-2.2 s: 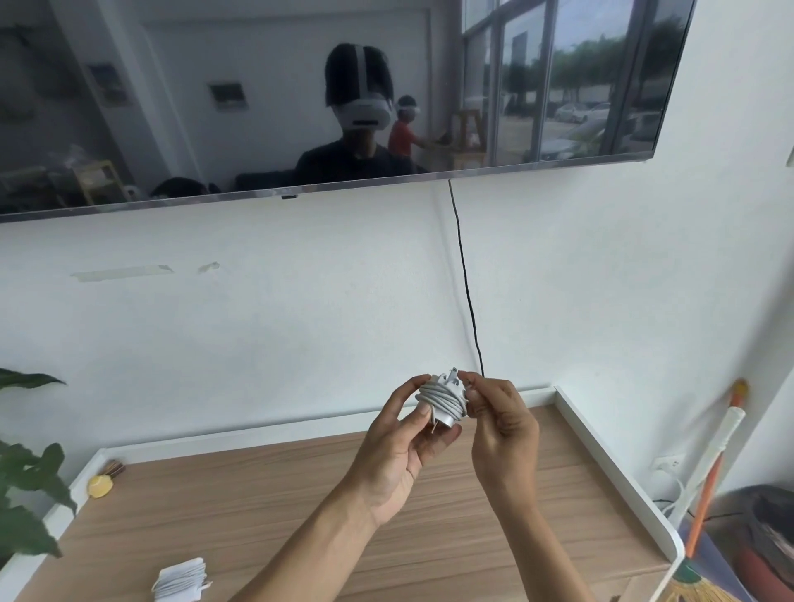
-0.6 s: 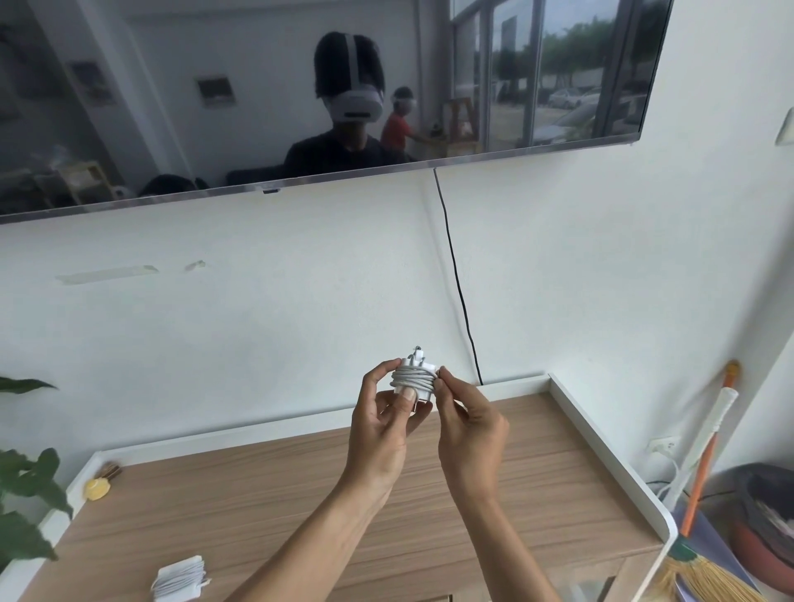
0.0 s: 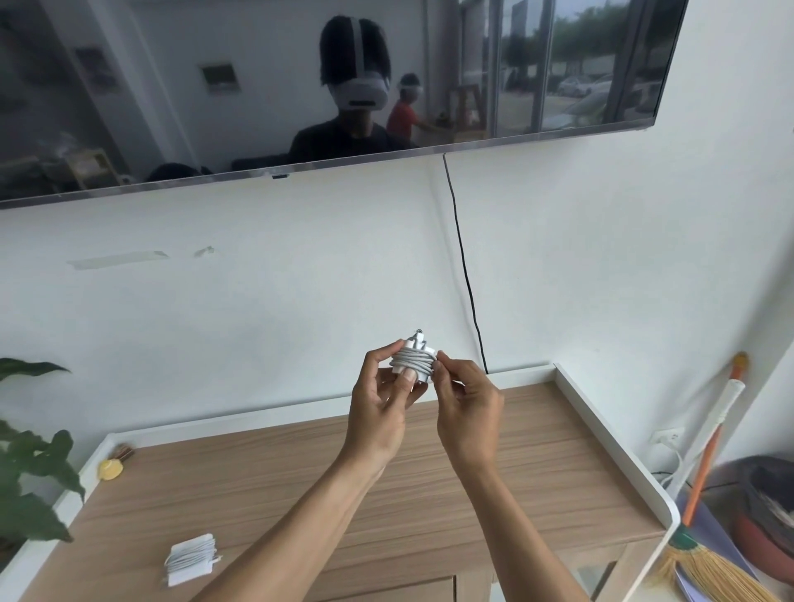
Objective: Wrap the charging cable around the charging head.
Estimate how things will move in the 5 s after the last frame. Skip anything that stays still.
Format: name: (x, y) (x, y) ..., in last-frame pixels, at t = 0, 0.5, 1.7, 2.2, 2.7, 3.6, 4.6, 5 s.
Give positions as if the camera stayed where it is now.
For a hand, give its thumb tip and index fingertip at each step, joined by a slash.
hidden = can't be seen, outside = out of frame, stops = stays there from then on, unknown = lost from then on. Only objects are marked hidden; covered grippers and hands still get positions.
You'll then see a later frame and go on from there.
white charger with wrapped cable: (414, 357) (408, 362) (414, 364) (409, 360) (411, 364) stops
left hand: (412, 369)/(409, 345) (408, 372)/(403, 349) (407, 372)/(403, 350) (405, 370)/(399, 348) (404, 373)/(401, 350) stops
right hand: (440, 366)/(432, 357) (429, 366)/(427, 366) (440, 361)/(432, 363) (435, 364)/(431, 359) (433, 365)/(430, 358) (437, 375)/(427, 381) (436, 377)/(432, 381) (441, 374)/(437, 379)

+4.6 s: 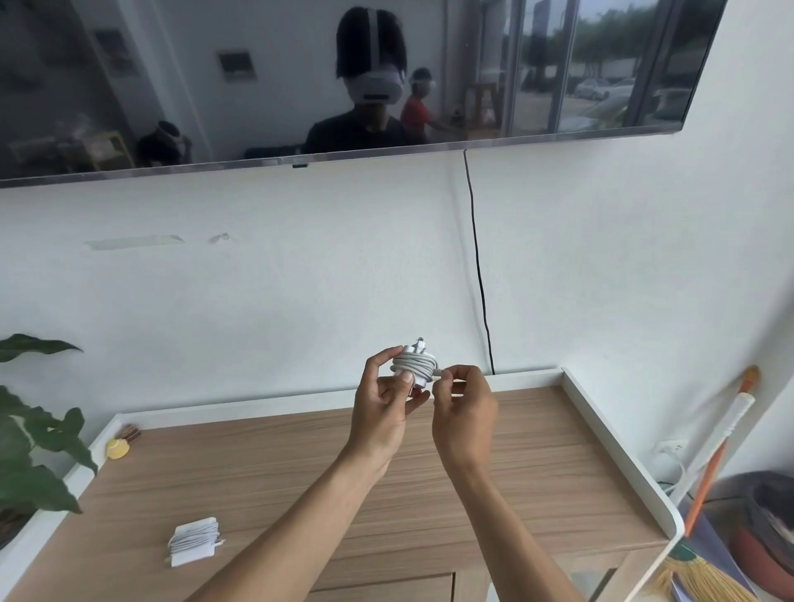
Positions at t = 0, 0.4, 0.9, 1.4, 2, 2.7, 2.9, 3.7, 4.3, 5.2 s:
white charger with wrapped cable: (416, 365) (421, 364) (419, 362) (422, 364) (422, 374) (428, 381) (428, 384) (411, 380) (408, 375) (404, 394)
left hand: (413, 373)/(408, 351) (416, 371)/(413, 351) (413, 370)/(409, 349) (416, 370)/(415, 350) (415, 381)/(414, 360) (420, 387)/(421, 363) (421, 389)/(423, 369) (411, 380)/(408, 365) (406, 372)/(405, 361) (407, 382)/(408, 382)
right hand: (448, 374)/(444, 378) (454, 371)/(450, 376) (441, 376)/(431, 368) (449, 385)/(448, 367) (454, 390)/(444, 380) (451, 396)/(443, 380) (450, 399)/(442, 383) (441, 392)/(429, 380) (437, 394)/(423, 374) (436, 406)/(421, 394)

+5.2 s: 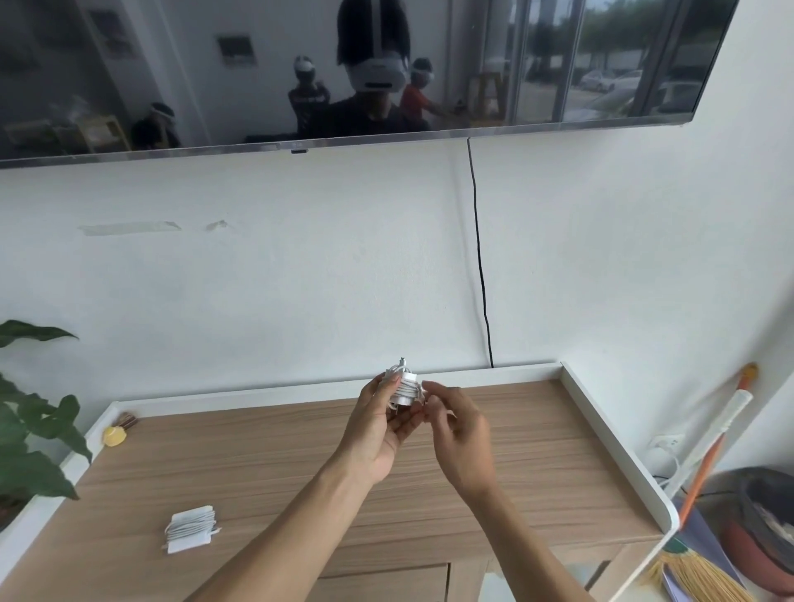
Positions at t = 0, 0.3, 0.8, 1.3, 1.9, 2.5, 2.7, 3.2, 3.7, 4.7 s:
white charger with wrapped cable: (403, 386) (409, 383) (408, 381) (408, 381) (406, 389) (408, 399) (408, 400) (410, 397) stops
left hand: (406, 374)/(407, 374) (407, 374)/(412, 368) (406, 375)/(424, 377) (404, 373)/(424, 376) (404, 378)/(419, 383) (412, 390)/(410, 385) (409, 393)/(410, 385) (405, 398)/(419, 380) (415, 409)/(420, 375) (402, 385)/(414, 378)
right hand: (434, 399)/(420, 386) (430, 395)/(422, 381) (448, 378)/(442, 376) (430, 388)/(425, 369) (426, 405)/(418, 384) (426, 415)/(422, 398) (425, 423)/(415, 418) (433, 393)/(415, 397) (436, 391)/(427, 387) (438, 387)/(426, 387)

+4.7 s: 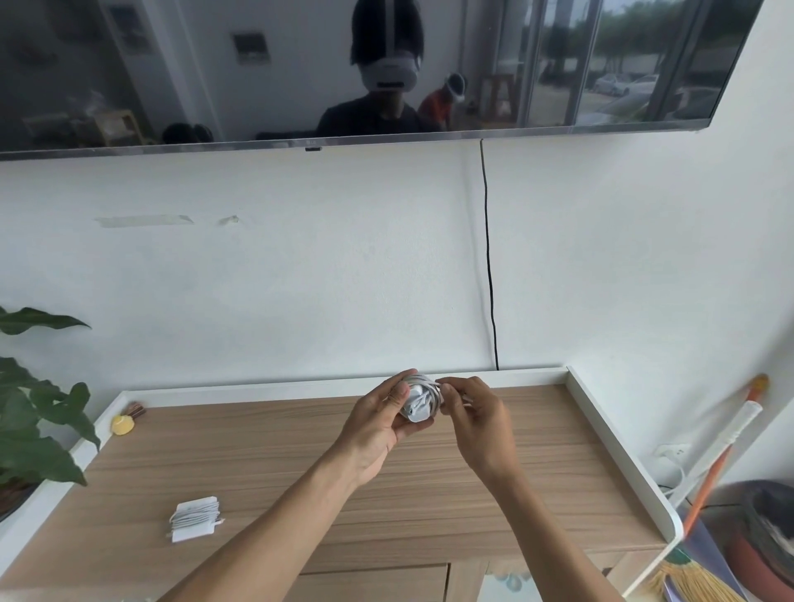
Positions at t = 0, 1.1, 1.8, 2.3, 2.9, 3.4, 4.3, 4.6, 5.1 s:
white charger with wrapped cable: (421, 398) (415, 403) (420, 417) (424, 414) (411, 410) (406, 411) (413, 408) (407, 410) (403, 412)
left hand: (409, 384)/(420, 377) (396, 398)/(413, 400) (406, 413)/(412, 393) (429, 438)/(420, 385) (427, 422)/(423, 399) (417, 413)/(415, 403) (420, 407)/(426, 400) (412, 404)/(420, 404) (406, 409)/(415, 405)
right hand: (445, 387)/(433, 387) (436, 385)/(416, 413) (442, 414)/(411, 429) (444, 409)/(421, 431) (434, 407)/(418, 435) (431, 419)/(423, 434) (440, 415)/(427, 406) (438, 417)/(418, 394) (431, 412)/(418, 411)

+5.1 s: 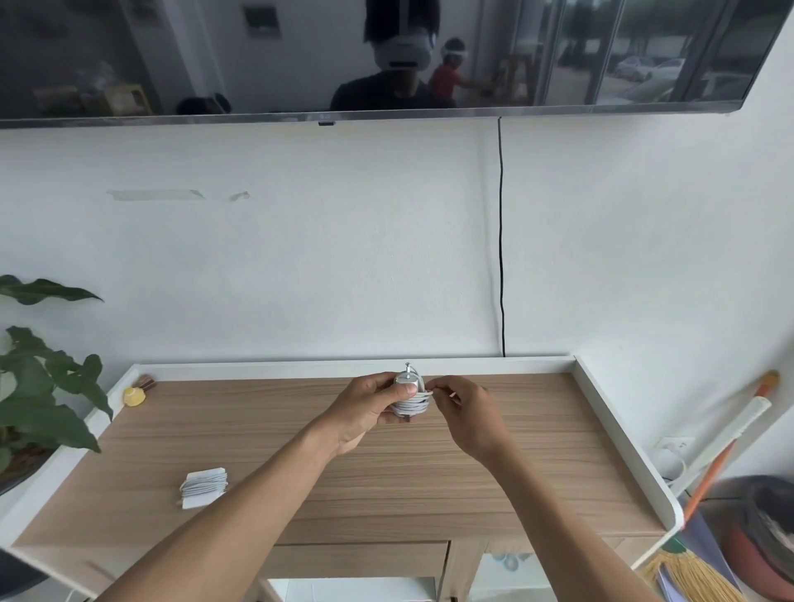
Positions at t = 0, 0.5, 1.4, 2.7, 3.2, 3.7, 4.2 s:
white charger with wrapped cable: (411, 392) (414, 395) (398, 378) (402, 340) (402, 344) (404, 349) (407, 357)
left hand: (415, 389)/(423, 385) (418, 390)/(427, 393) (406, 371)/(408, 371) (426, 351)/(408, 330) (426, 357)/(407, 332) (424, 360)/(408, 324) (418, 369)/(406, 335)
right hand: (438, 393)/(426, 391) (459, 393)/(447, 398) (428, 392)/(415, 383) (428, 342)/(420, 338) (427, 352)/(417, 342) (427, 352)/(416, 340) (424, 362)/(418, 358)

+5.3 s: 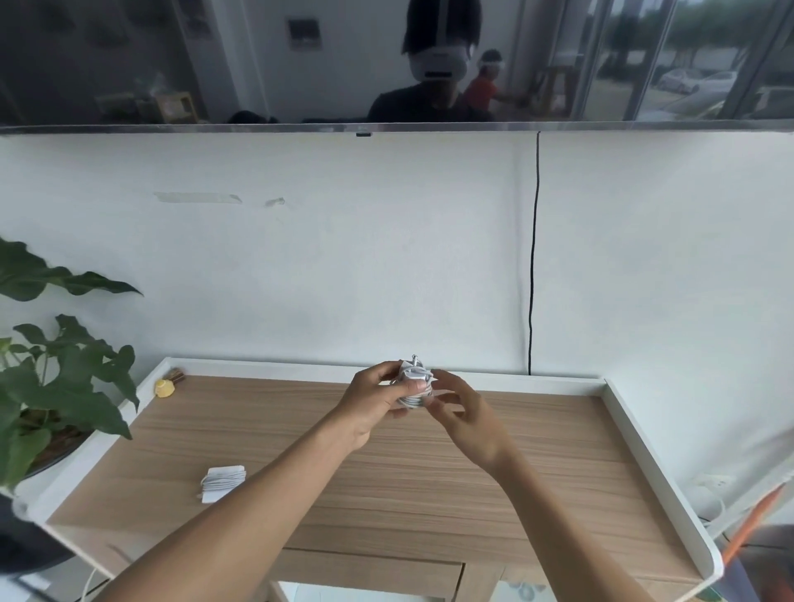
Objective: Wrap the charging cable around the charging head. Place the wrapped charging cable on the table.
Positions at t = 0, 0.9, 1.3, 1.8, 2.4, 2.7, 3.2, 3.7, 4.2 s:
white charger with wrapped cable: (414, 382) (306, 416) (299, 434) (308, 453) (315, 469) stops
left hand: (427, 385)/(422, 372) (306, 403)/(308, 410) (295, 439)/(295, 435) (302, 462)/(300, 441) (306, 480)/(308, 453) (298, 485)/(302, 451) (319, 463)/(321, 467) (330, 575)/(334, 581) (312, 586)/(336, 601)
right hand: (424, 397)/(426, 373) (314, 431)/(312, 407) (316, 445)/(311, 412) (324, 456)/(312, 420) (331, 470)/(321, 439) (342, 468)/(334, 445) (361, 471)/(360, 475) (387, 557)/(381, 537) (366, 591)/(370, 546)

